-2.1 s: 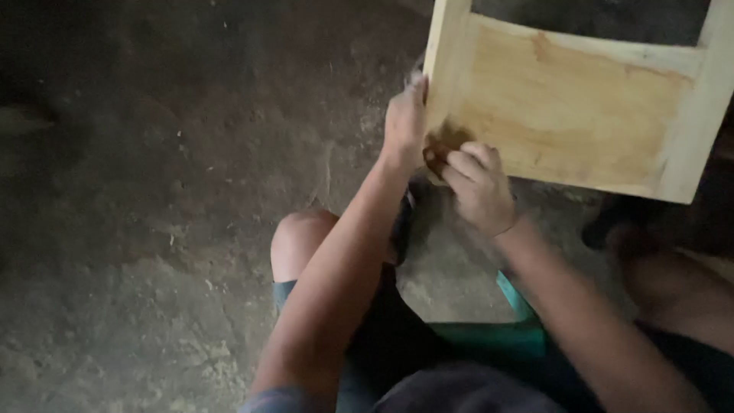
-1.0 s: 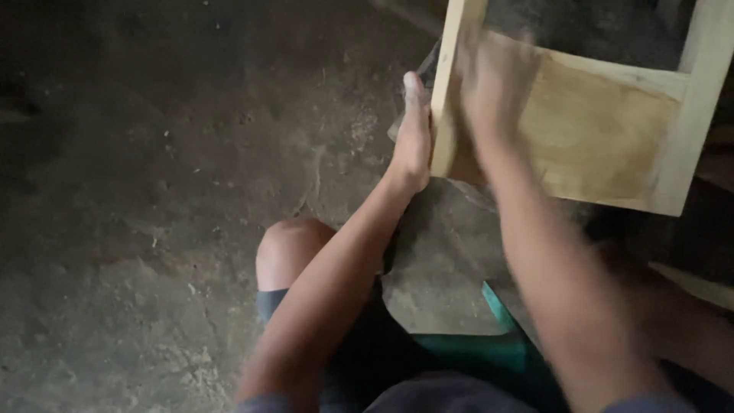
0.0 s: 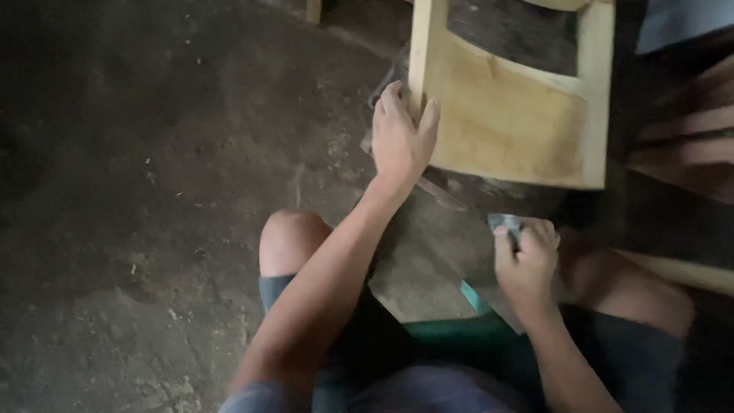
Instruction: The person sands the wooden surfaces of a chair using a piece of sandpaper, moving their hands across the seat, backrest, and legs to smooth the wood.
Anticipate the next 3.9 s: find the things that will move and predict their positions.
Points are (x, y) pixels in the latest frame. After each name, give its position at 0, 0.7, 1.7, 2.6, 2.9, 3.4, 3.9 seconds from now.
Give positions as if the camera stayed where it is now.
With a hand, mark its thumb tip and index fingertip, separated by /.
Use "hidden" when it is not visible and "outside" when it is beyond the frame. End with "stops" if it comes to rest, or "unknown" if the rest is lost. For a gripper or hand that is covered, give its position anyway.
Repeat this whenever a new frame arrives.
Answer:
piece of sandpaper: (513, 227) (470, 267) (505, 184) (464, 170) (576, 180) (549, 179) (492, 172)
left hand: (432, 106)/(396, 85) (450, 267)/(465, 271) (435, 136)/(410, 125) (437, 111)/(393, 80) (429, 109)/(398, 115) (430, 118)/(397, 127) (426, 123)/(396, 133)
right hand: (498, 227)/(505, 227) (485, 309)/(463, 291) (484, 196)/(492, 170) (460, 191)/(458, 171) (541, 189)/(550, 166) (523, 185)/(534, 164) (490, 188)/(507, 167)

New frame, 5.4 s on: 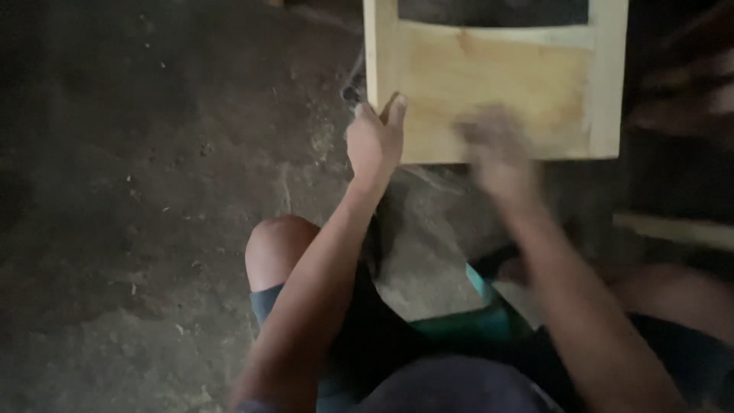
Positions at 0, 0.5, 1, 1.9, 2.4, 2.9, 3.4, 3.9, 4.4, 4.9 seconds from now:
piece of sandpaper: (479, 126) (505, 121) (450, 108) (536, 141) (606, 102) (528, 121) (577, 87) (547, 57) (491, 48) (447, 42)
right hand: (480, 144)/(475, 121) (493, 140)/(497, 111) (465, 120)/(461, 100) (526, 148)/(516, 127) (560, 121)/(566, 101) (512, 141)/(506, 111) (502, 109)/(517, 85) (489, 74)/(501, 52) (473, 70)/(486, 44) (435, 50)/(443, 34)

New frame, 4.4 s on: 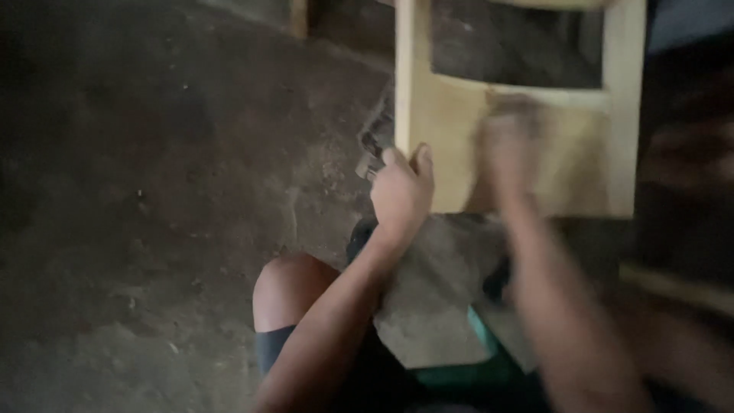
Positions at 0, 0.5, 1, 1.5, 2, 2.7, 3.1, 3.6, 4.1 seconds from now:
piece of sandpaper: (513, 112) (472, 103) (478, 92) (567, 116) (610, 98) (470, 97) (518, 109) (559, 108) (522, 122)
right hand: (493, 130)/(507, 108) (461, 109)/(468, 95) (481, 130)/(485, 110) (530, 131)/(538, 108) (554, 110)/(561, 91) (471, 121)/(472, 114) (504, 110)/(530, 93) (526, 119)/(531, 108) (506, 123)/(516, 107)

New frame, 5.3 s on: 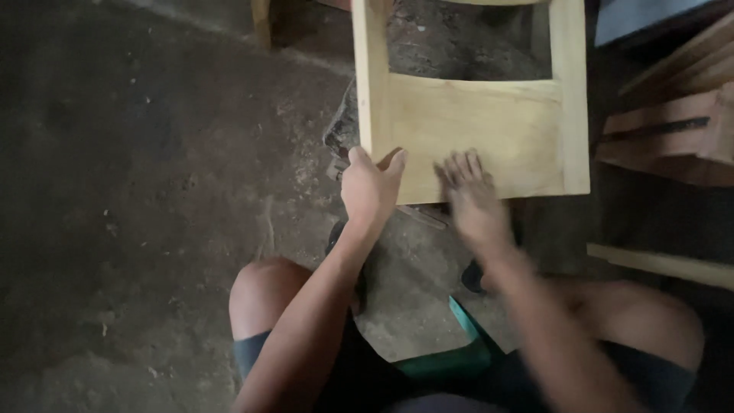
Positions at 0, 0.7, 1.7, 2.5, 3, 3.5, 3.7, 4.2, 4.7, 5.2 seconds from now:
piece of sandpaper: (454, 174) (478, 184) (556, 159) (471, 113) (546, 73) (504, 81) (402, 96) (476, 181) (378, 80) (371, 74)
left hand: (404, 154)/(371, 163) (404, 150)/(372, 157) (399, 155)/(369, 164) (390, 149)/(373, 165) (390, 144)/(373, 160) (387, 140)/(372, 157) (381, 145)/(365, 157) (436, 178)/(418, 150) (388, 99)/(402, 58) (365, 101)/(379, 86)
right hand: (465, 182)/(471, 161) (481, 197)/(489, 174) (532, 167)/(534, 145) (445, 123)/(450, 98) (486, 85)/(493, 68) (455, 92)/(463, 73) (411, 129)/(410, 108) (500, 148)/(497, 148) (506, 142)/(550, 116) (494, 146)/(512, 112)

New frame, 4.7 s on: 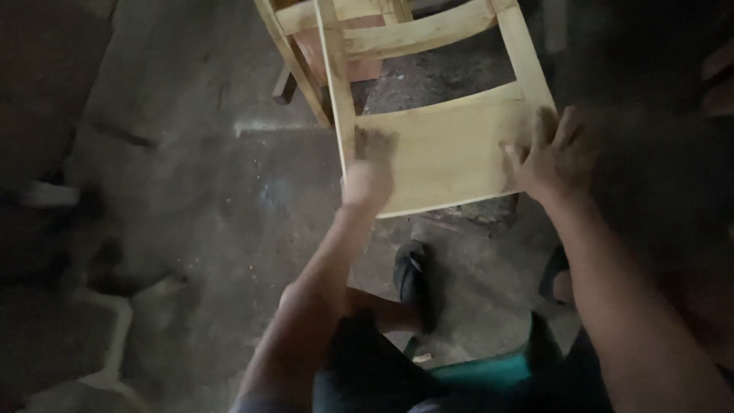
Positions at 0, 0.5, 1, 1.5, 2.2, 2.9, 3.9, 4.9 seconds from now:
piece of sandpaper: (373, 143) (376, 139) (374, 131) (430, 117) (468, 113) (421, 165) (493, 201) (480, 216)
left hand: (385, 153)/(384, 122) (378, 160)/(386, 145) (377, 154)/(392, 127) (410, 144)/(436, 117) (467, 135)/(493, 104) (408, 193)/(436, 170) (496, 233)/(507, 213) (462, 220)/(466, 209)
right hand: (508, 148)/(542, 111) (486, 157)/(490, 125) (484, 156)/(489, 124) (486, 156)/(491, 124) (523, 161)/(530, 137) (529, 170)/(539, 146) (540, 155)/(540, 149) (490, 219)/(492, 207)

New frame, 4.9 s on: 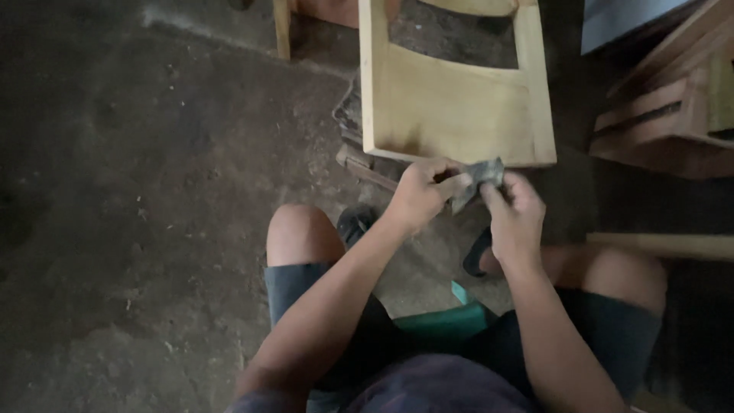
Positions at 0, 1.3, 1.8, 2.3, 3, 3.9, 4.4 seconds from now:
piece of sandpaper: (477, 181) (492, 193) (496, 190) (474, 174) (422, 122) (508, 115) (533, 111)
left hand: (464, 179)/(467, 172) (463, 183)/(461, 177) (462, 181)/(456, 161) (404, 120)/(384, 122) (394, 128)/(374, 140) stops
right hand: (484, 187)/(486, 178) (520, 197)/(518, 174) (508, 192)/(498, 187) (478, 173)/(472, 157) (434, 129)/(431, 120) (482, 107)/(487, 91) (520, 123)/(531, 104)

